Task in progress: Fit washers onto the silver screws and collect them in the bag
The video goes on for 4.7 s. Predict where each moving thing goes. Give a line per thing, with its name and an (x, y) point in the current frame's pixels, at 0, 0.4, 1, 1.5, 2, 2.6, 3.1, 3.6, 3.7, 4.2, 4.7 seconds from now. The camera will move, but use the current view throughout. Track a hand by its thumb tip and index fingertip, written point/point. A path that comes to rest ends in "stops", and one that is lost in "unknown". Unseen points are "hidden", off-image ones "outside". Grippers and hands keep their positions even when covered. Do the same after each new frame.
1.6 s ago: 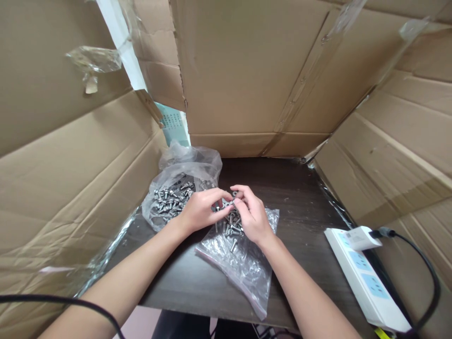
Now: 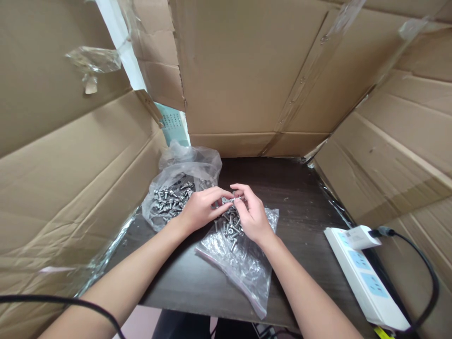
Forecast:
left hand: (231, 204)/(232, 199) (231, 203)/(233, 199) (231, 203)/(234, 197) (230, 203)/(234, 195) (229, 203)/(235, 197) (187, 181)/(181, 185) (224, 203)/(228, 195) (215, 202)/(224, 198) (212, 207)/(222, 204) (214, 210)/(219, 211) (216, 195)/(215, 202)
right hand: (236, 197)/(230, 188) (236, 196)/(228, 190) (236, 197)/(229, 189) (237, 195)/(230, 189) (236, 196)/(228, 189) (244, 190)/(244, 177) (247, 193)/(242, 196) (238, 205)/(233, 206) (234, 207)/(229, 204) (227, 211)/(225, 208) (230, 203)/(227, 204)

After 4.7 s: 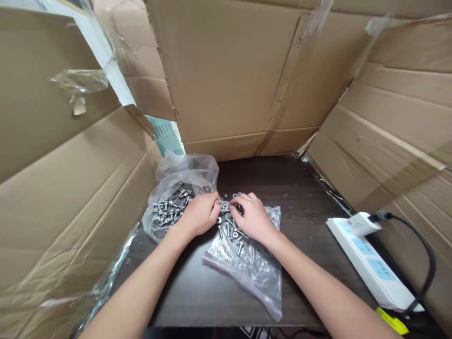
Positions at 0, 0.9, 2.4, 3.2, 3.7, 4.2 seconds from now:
left hand: (217, 199)/(217, 207) (225, 205)/(226, 206) (228, 203)/(230, 206) (223, 199)/(225, 199) (225, 205)/(227, 202) (228, 206)/(230, 204)
right hand: (232, 206)/(229, 206) (235, 203)/(232, 203) (237, 203)/(231, 204) (242, 203)/(238, 204) (237, 208)/(237, 207) (238, 199)/(234, 201)

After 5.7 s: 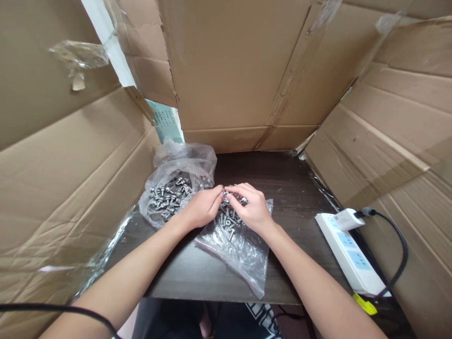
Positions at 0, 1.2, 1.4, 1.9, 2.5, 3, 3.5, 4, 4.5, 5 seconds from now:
left hand: (223, 194)/(218, 202) (223, 193)/(217, 203) (224, 195)/(218, 204) (224, 193)/(218, 203) (224, 192)/(217, 202) (224, 193)/(218, 202) (220, 190)/(216, 198) (223, 193)/(222, 198) stops
right hand: (229, 194)/(223, 191) (228, 196)/(223, 193) (228, 194)/(225, 195) (228, 196)/(223, 191) (230, 195)/(224, 191) (230, 193)/(233, 208) (230, 198)/(231, 208) (231, 196)/(224, 189) (232, 195)/(229, 194) (229, 196)/(227, 198)

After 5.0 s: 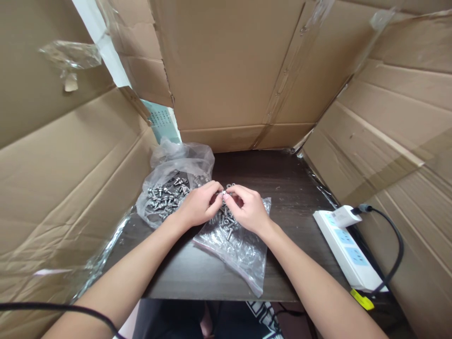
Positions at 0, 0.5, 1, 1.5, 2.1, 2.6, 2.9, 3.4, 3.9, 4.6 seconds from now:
right hand: (226, 195)/(225, 198) (228, 193)/(226, 189) (230, 192)/(227, 190) (230, 190)/(230, 198) (231, 189)/(232, 199) (229, 192)/(235, 204) (231, 193)/(230, 187) (234, 190)/(228, 181) (232, 192)/(228, 182) (231, 191)/(227, 182)

